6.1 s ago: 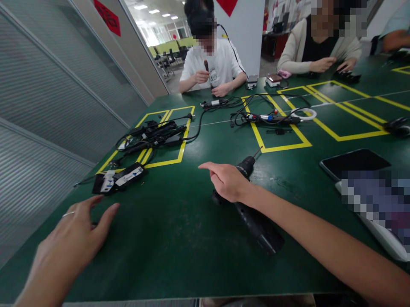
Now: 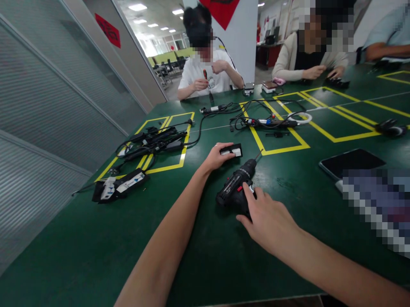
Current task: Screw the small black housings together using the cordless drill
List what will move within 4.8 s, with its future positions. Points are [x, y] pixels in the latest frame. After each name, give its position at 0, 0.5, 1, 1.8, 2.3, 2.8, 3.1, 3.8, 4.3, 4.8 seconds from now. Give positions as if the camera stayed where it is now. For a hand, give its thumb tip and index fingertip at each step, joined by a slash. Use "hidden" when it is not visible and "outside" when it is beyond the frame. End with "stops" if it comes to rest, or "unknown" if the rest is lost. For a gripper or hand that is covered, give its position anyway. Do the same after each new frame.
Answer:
black cordless drill: [237, 189] [241, 186] [278, 166] [260, 175] [190, 178] [185, 183] [199, 187] [206, 189] stops
left hand: [234, 156]/[233, 144] [233, 155]/[234, 143] [234, 155]/[233, 143] [221, 165]/[220, 150] [206, 182]/[208, 165] [196, 183]/[203, 172] [214, 194]/[221, 179] [221, 198]/[224, 186] stops
right hand: [240, 215]/[243, 185] [246, 207]/[250, 169] [272, 178]/[263, 162] [252, 192]/[257, 159] [226, 197]/[210, 169] [232, 150]/[232, 137] [230, 154]/[229, 142] [233, 150]/[231, 140] stops

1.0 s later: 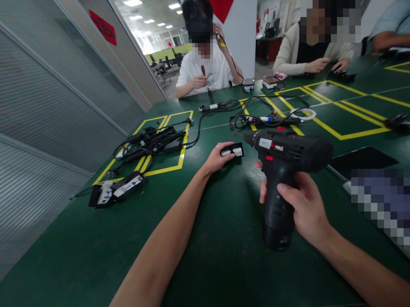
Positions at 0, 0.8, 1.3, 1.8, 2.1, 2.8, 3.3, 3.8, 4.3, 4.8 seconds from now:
black cordless drill: [283, 171] [263, 180] [187, 184] [182, 190] [197, 193] [205, 194] [206, 194] [205, 192] [206, 190] [202, 189]
left hand: [234, 155]/[234, 143] [221, 169]/[220, 151] [205, 188]/[207, 169] [193, 190]/[201, 177] [214, 200]/[221, 184] [221, 205]/[224, 190] [222, 204]/[224, 191] [221, 201]/[225, 189] [221, 199]/[223, 191] [217, 198]/[220, 191]
right hand: [276, 184]/[266, 166] [255, 199]/[259, 162] [226, 205]/[208, 175] [232, 150]/[232, 136] [230, 155]/[230, 142] [233, 151]/[232, 140] stops

